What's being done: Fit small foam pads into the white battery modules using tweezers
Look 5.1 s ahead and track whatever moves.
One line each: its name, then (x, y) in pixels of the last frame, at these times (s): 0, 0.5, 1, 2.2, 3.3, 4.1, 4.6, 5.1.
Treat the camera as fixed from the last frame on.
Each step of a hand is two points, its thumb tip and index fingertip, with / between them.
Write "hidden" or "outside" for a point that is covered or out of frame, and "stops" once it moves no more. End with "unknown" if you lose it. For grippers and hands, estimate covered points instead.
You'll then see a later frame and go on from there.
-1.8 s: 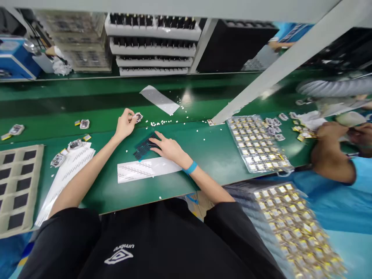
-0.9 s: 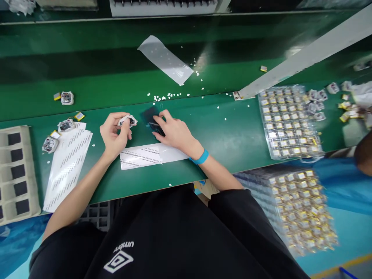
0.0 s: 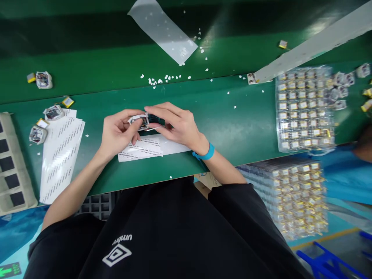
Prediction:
white module with yellow battery: (139, 121) (141, 128) (144, 133) (147, 135) (144, 125) (157, 149) (157, 150) (162, 142)
metal tweezers: (152, 129) (154, 139) (159, 138) (159, 142) (182, 104) (173, 126) (172, 125) (185, 109)
left hand: (146, 120)/(145, 117) (144, 127)/(150, 120) (149, 130)/(151, 130) (154, 130)/(145, 129) (146, 124)/(148, 124) (157, 152)/(158, 152) (157, 151)/(159, 150) (167, 149)/(171, 139)
right hand: (150, 124)/(143, 110) (156, 126)/(144, 126) (157, 123)/(149, 123) (163, 127)/(150, 127) (170, 104)/(166, 112) (162, 135)/(168, 142) (162, 136)/(167, 142) (174, 114)/(171, 122)

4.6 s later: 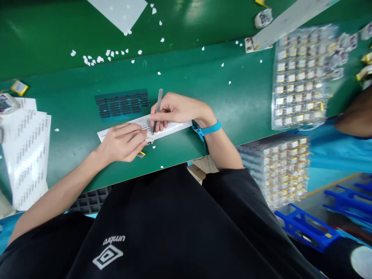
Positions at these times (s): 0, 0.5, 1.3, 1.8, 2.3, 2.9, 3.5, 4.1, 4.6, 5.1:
white module with yellow battery: (145, 139) (147, 130) (144, 130) (143, 125) (139, 106) (140, 104) (87, 79) (107, 96) (108, 95) (109, 92)
metal tweezers: (158, 109) (168, 85) (163, 89) (182, 77) (164, 78) (157, 89) (165, 116) (151, 134) (152, 132) (156, 123)
left hand: (146, 140)/(147, 138) (153, 137)/(157, 126) (155, 135)/(154, 121) (147, 125)/(149, 116) (139, 103)/(144, 104) (140, 105)/(143, 104) (97, 76)/(89, 82) (115, 101)/(96, 106) (118, 101)/(103, 109) (120, 95)/(110, 102)
right hand: (146, 123)/(155, 130) (153, 92)/(154, 105) (142, 95)/(150, 110) (166, 78)/(160, 94) (151, 81)/(155, 95) (150, 89)/(143, 91) (152, 109)/(134, 108) (137, 125)/(125, 126) (138, 125)/(126, 124) (142, 117)/(129, 116)

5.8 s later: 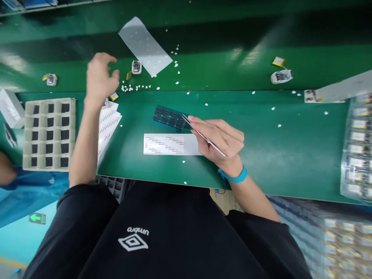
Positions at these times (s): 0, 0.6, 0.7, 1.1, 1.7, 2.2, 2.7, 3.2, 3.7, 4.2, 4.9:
white module with yellow battery: (104, 102) (102, 102) (104, 101) (164, 136) (173, 148) (177, 133) (179, 129) (173, 128) (175, 127) (174, 125) (178, 133)
metal tweezers: (204, 136) (203, 136) (205, 130) (213, 129) (211, 126) (188, 133) (189, 132) (184, 134) (186, 131) (190, 135) (188, 143)
left hand: (126, 81)/(113, 67) (99, 105)/(98, 97) (102, 103)/(101, 97) (159, 131)/(164, 129) (174, 149)/(177, 142) (183, 123)/(176, 119) (183, 124)/(181, 118) (177, 126)/(178, 125) (175, 128)/(180, 124) (178, 127)/(179, 120) (188, 133)/(177, 128)
right hand: (192, 129)/(187, 126) (192, 128)/(187, 125) (196, 123)/(189, 118) (200, 127)/(195, 134) (206, 121)/(195, 131) (177, 139)/(176, 129) (173, 136)/(180, 137) (178, 132)/(173, 127) (180, 130)/(177, 130) (187, 128)/(178, 123) (189, 132)/(176, 126)

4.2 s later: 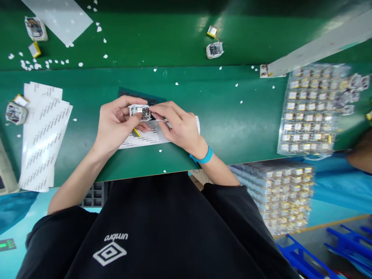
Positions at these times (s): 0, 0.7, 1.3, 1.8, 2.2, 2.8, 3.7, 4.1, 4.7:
white module with yellow battery: (140, 112) (147, 121) (147, 124) (150, 127) (148, 126) (152, 124) (160, 125) (159, 125) (154, 114)
metal tweezers: (162, 121) (161, 130) (169, 110) (181, 109) (177, 105) (186, 102) (192, 101) (191, 102) (182, 101)
left hand: (147, 114)/(147, 105) (159, 119)/(146, 115) (161, 118)/(145, 121) (151, 125)/(153, 124) (150, 120)/(149, 121) (157, 129)/(157, 118) (170, 133)/(166, 117) (169, 130)/(165, 117) (155, 116)/(157, 113)
right hand: (157, 114)/(147, 109) (161, 118)/(145, 113) (149, 117)/(149, 118) (174, 92)/(170, 121) (170, 99)/(165, 116) (182, 93)/(170, 109) (185, 92)/(177, 109) (183, 96)/(174, 110) (177, 98)/(167, 112)

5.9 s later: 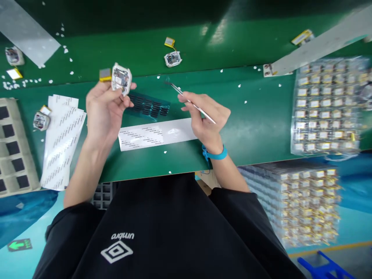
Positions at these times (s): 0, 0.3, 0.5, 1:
white module with yellow battery: (121, 79) (136, 94) (140, 101) (144, 105)
metal tweezers: (192, 104) (174, 129) (171, 129) (177, 130)
left hand: (126, 77)/(120, 88) (142, 96)/(130, 103) (145, 103)/(131, 110) (150, 108)/(139, 112)
right hand: (187, 105)/(178, 96) (163, 128)/(156, 122) (160, 128)/(155, 122) (164, 130)/(154, 124)

